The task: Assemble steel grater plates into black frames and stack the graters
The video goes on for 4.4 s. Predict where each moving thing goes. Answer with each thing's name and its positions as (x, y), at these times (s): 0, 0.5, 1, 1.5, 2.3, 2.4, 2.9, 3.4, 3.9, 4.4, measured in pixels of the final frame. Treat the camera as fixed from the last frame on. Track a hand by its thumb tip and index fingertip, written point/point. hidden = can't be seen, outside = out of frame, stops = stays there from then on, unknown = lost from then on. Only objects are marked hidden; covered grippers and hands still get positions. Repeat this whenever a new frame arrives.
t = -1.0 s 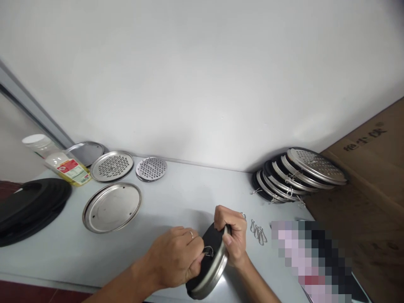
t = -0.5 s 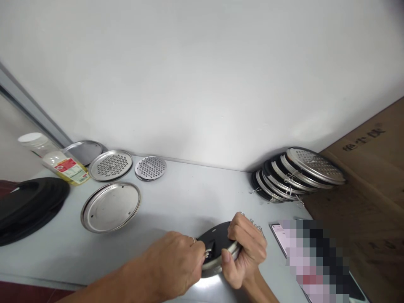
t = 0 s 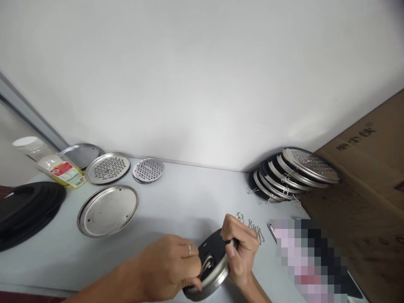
black plastic frame: (211, 252) (209, 252) (209, 256) (209, 257) (206, 250) (205, 250) (222, 225) stops
perforated steel lid plate: (215, 279) (214, 274) (218, 273) (220, 271) (203, 228) (201, 226) (201, 221) stops
wire snap clip: (207, 264) (210, 255) (211, 257) (213, 253) (178, 234) (180, 233) (192, 241) (192, 250) (196, 258) (193, 258)
left hand: (204, 283)/(189, 282) (211, 268)/(188, 277) (211, 274)/(187, 274) (211, 267)/(191, 272) (177, 242)/(171, 256) (177, 242)/(178, 251) (180, 240)/(188, 238) (183, 253)/(186, 263) (184, 265)/(191, 272) (184, 266)/(188, 273)
right hand: (229, 242)/(230, 250) (227, 236)/(230, 246) (229, 234)/(229, 248) (232, 228)/(229, 246) (196, 195)/(202, 201) (193, 198)/(196, 198) (196, 238)/(196, 246) (193, 248)/(198, 255) (196, 257)/(189, 251) (194, 255)/(193, 266)

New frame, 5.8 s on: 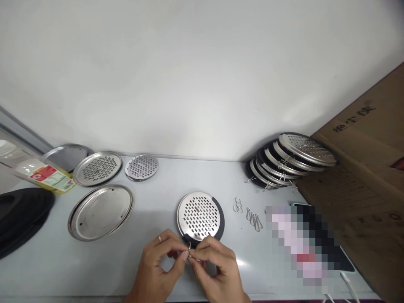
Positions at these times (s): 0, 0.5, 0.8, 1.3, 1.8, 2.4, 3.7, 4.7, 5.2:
black plastic frame: (220, 220) (220, 220) (220, 220) (220, 220) (220, 220) (220, 220) (220, 220) (200, 257) (203, 214)
perforated steel lid plate: (199, 215) (199, 215) (199, 215) (199, 215) (199, 215) (199, 215) (201, 216) (187, 228) (163, 197)
wire snap clip: (194, 256) (195, 245) (218, 254) (248, 255) (257, 238) hidden hidden hidden hidden
small metal ring: (189, 248) (190, 248) (205, 255) (242, 265) (253, 241) (249, 231) hidden hidden hidden
left hand: (185, 249)/(188, 258) (185, 252)/(187, 261) (203, 251)/(199, 268) (246, 250)/(235, 273) (256, 246)/(254, 238) (252, 231)/(250, 244) (193, 202)/(189, 193) (175, 207)/(177, 204) (142, 195)/(139, 190)
right hand: (193, 259)/(186, 258) (202, 252)/(193, 250) (216, 256)/(209, 251) (258, 277)/(250, 260) (261, 249)/(262, 238) unknown

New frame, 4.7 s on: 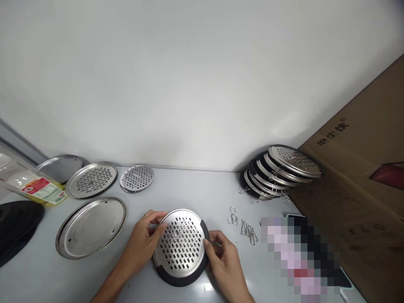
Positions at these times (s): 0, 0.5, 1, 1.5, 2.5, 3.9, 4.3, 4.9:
black plastic frame: (193, 275) (197, 227) (191, 207) stops
perforated steel lid plate: (181, 243) (156, 210) (201, 262) (203, 263) hidden (92, 178) stops
small steel grater disc: hidden hidden hidden hidden (209, 260) (204, 257) (206, 266) (202, 270)
round solid steel tray: hidden hidden hidden hidden (212, 262) (207, 259) (208, 264) (209, 274)
left hand: (169, 221)/(171, 217) (135, 208)/(133, 203) (179, 234)/(183, 224) (206, 292)/(194, 225) unknown
right hand: (204, 237)/(204, 244) (214, 233)/(218, 228) (226, 238)/(197, 235) (220, 240)/(204, 243) (226, 237)/(216, 233) (214, 240)/(207, 232) unknown

